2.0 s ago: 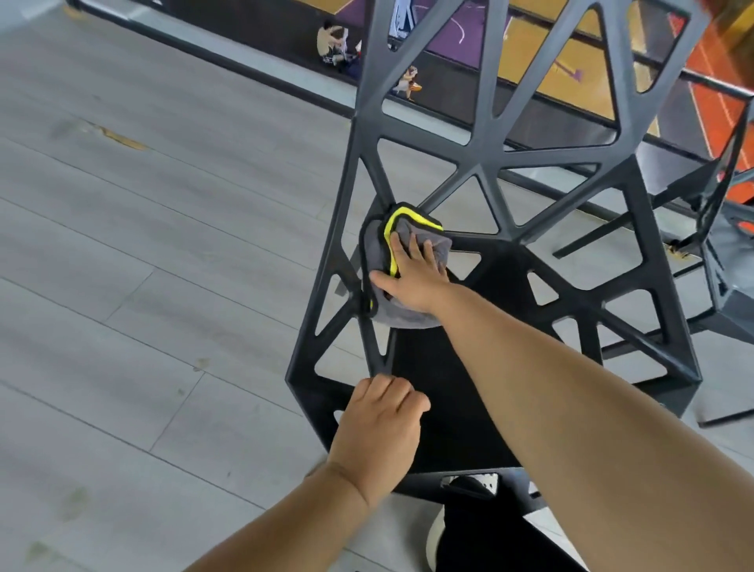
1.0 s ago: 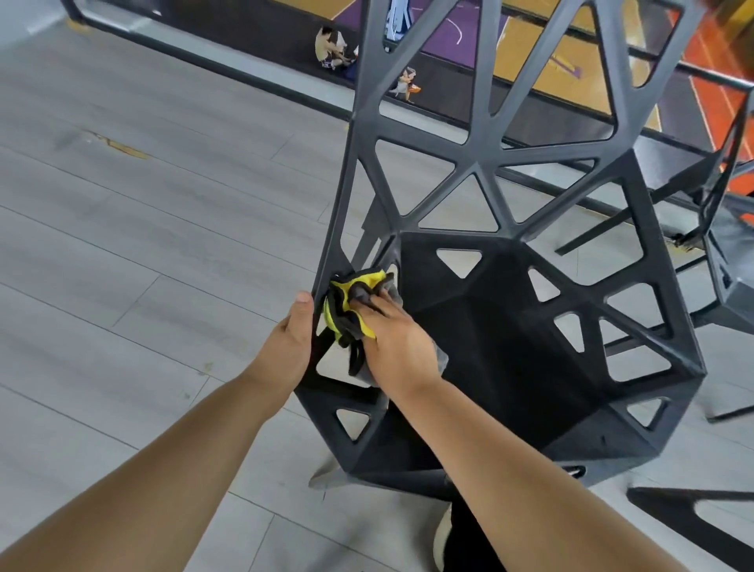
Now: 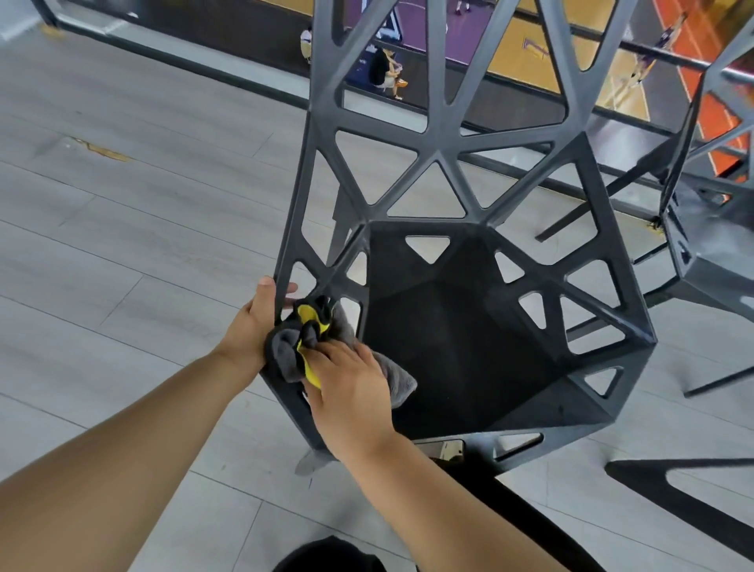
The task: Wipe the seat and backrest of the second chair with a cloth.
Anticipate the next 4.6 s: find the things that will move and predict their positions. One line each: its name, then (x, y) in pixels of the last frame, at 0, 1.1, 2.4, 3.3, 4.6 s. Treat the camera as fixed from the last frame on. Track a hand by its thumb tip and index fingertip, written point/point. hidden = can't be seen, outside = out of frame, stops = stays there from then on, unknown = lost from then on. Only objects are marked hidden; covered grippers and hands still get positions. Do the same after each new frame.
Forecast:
grey and yellow cleaning cloth: (323, 349) (364, 281) (329, 150) (347, 138) (453, 49)
left hand: (273, 274)/(300, 289) (265, 278)/(297, 285) (261, 276)/(292, 283) (384, 299)/(347, 285) (378, 285)/(348, 281)
right hand: (308, 369)/(301, 358) (347, 289)/(347, 266) (343, 175)/(334, 141) (371, 162)/(347, 121) (481, 75)/(452, 37)

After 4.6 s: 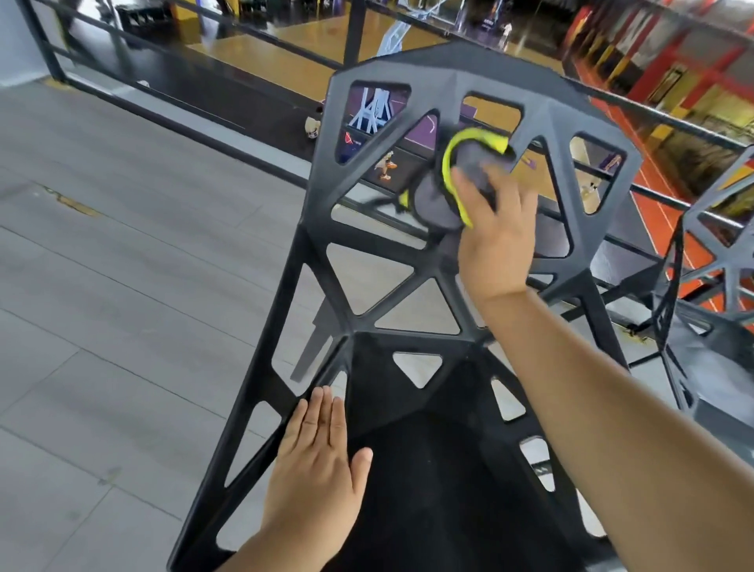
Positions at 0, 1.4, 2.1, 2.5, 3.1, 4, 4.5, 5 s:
grey and yellow cleaning cloth: (463, 185) (353, 331) (563, 65) (450, 252) (471, 124) (384, 45) (350, 177) (505, 48)
left hand: (358, 435)/(321, 415) (358, 433)/(321, 422) (365, 429)/(326, 410) (364, 427)/(325, 411) (369, 438)/(330, 419) (290, 156)/(282, 138) (322, 160)/(278, 130) (354, 189)/(310, 119)
right hand: (492, 214)/(463, 174) (374, 350)/(353, 316) (581, 121)/(569, 49) (459, 280)/(445, 239) (500, 156)/(487, 88) (385, 96)/(359, 27) (374, 206)/(332, 198) (523, 92)/(496, 44)

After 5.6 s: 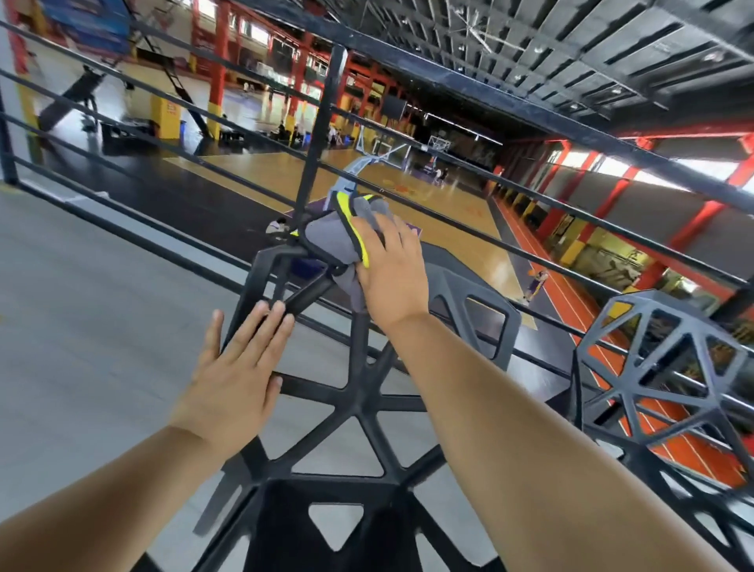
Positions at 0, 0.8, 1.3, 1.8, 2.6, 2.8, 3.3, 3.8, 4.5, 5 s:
grey and yellow cleaning cloth: (348, 237) (526, 399) (457, 329) (486, 413) (411, 492) (405, 502) outside (383, 564) outside outside
left hand: (276, 371)/(285, 317) (285, 388)/(283, 333) (287, 389)/(288, 334) (286, 392)/(289, 333) (295, 391)/(293, 329) (295, 391)/(293, 329) (293, 392)/(288, 334) outside outside outside
right hand: (364, 261)/(361, 219) (539, 432)/(536, 396) (490, 375)/(464, 334) (516, 463)/(500, 412) (405, 518)/(399, 477) (402, 522)/(393, 494) outside outside/(350, 571) outside outside

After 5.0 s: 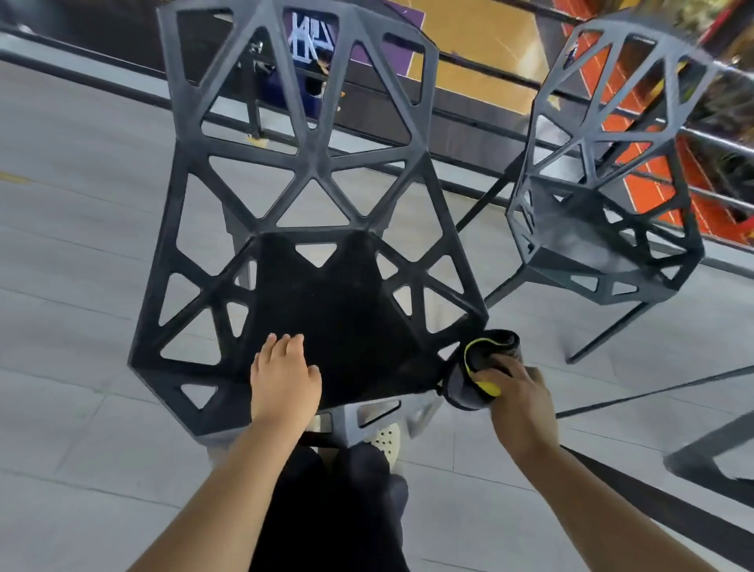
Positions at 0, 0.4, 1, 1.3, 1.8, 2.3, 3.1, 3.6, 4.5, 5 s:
grey and yellow cleaning cloth: (481, 369) (312, 296) (362, 269) (400, 333) (368, 356) (459, 312) (376, 250) (421, 275) (455, 313) (436, 356)
left hand: (307, 358)/(294, 324) (275, 320)/(255, 289) (340, 319)/(320, 280) (341, 319)/(331, 284) (336, 311)/(328, 285) (389, 345)/(372, 298) (373, 327)/(342, 282) (387, 333)/(356, 288) (378, 332)/(351, 290) (336, 340)/(318, 303)
right hand: (507, 406)/(476, 378) (289, 322)/(275, 304) (365, 282)/(349, 264) (415, 363)/(386, 336) (358, 379)/(334, 360) (471, 338)/(450, 318) (381, 264)/(372, 252) (430, 265)/(422, 261) (460, 346)/(441, 316) (438, 385)/(425, 349)

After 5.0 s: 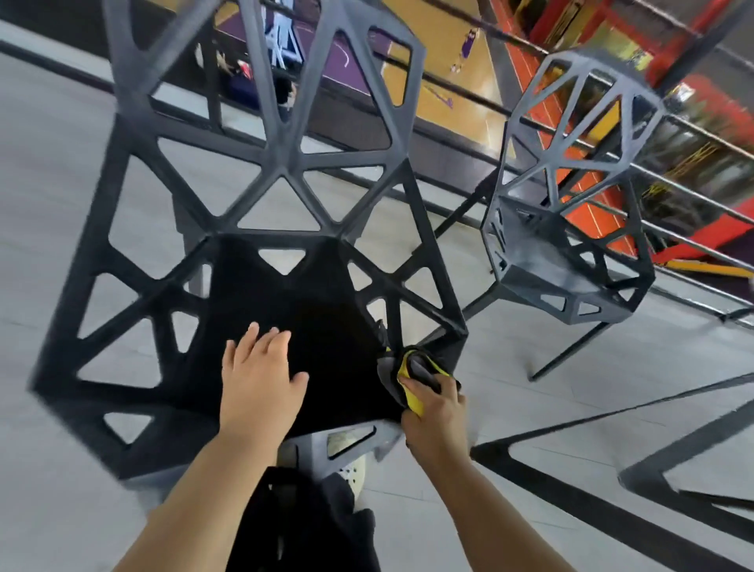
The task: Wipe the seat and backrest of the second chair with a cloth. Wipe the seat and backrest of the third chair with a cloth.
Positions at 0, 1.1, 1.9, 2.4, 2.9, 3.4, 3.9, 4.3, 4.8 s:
grey and yellow cleaning cloth: (415, 379) (193, 489) (483, 389) outside outside outside outside outside outside
left hand: (303, 361)/(284, 317) (45, 458)/(40, 394) (407, 345)/(394, 302) outside outside outside outside outside outside
right hand: (417, 412)/(402, 371) (240, 516)/(178, 493) (482, 429)/(471, 383) unknown

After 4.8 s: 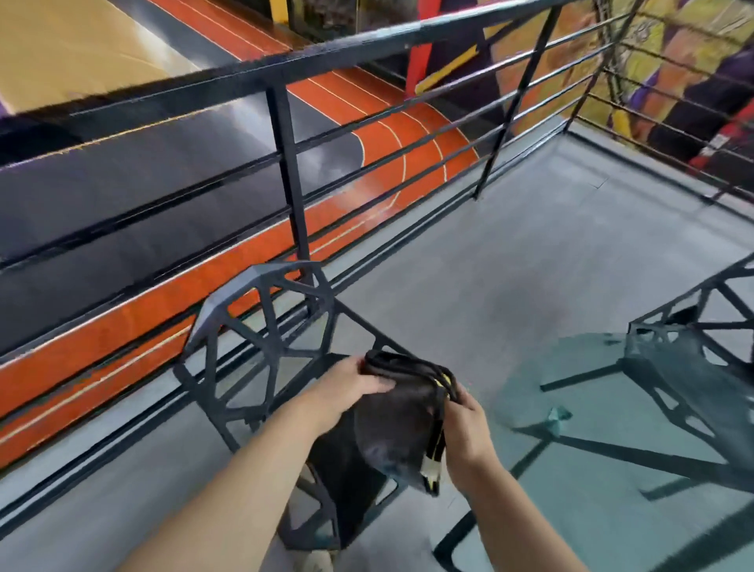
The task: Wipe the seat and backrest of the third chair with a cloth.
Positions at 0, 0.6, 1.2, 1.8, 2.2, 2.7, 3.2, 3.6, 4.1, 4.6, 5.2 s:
grey and yellow cleaning cloth: (403, 419) (324, 336) (272, 301) (257, 261) (256, 261) (287, 247) (341, 239) (286, 253) (248, 320) (258, 279) (249, 319)
left hand: (392, 387)/(396, 370) (302, 312)/(298, 297) (211, 273)/(217, 280) (256, 224)/(272, 245) (252, 220)/(272, 251) (253, 220)/(269, 248) (258, 227)/(274, 247) (254, 217)/(273, 248) (273, 246)/(279, 244) (283, 241)/(292, 244) (282, 246)/(290, 250)
right hand: (428, 415)/(413, 387) (335, 338)/(330, 333) (274, 303)/(273, 298) (231, 272)/(257, 262) (224, 256)/(262, 253) (280, 248)/(297, 226) (340, 229)/(353, 225) (270, 259)/(282, 239) (239, 329)/(248, 310) (248, 277)/(270, 264) (236, 333)/(252, 302)

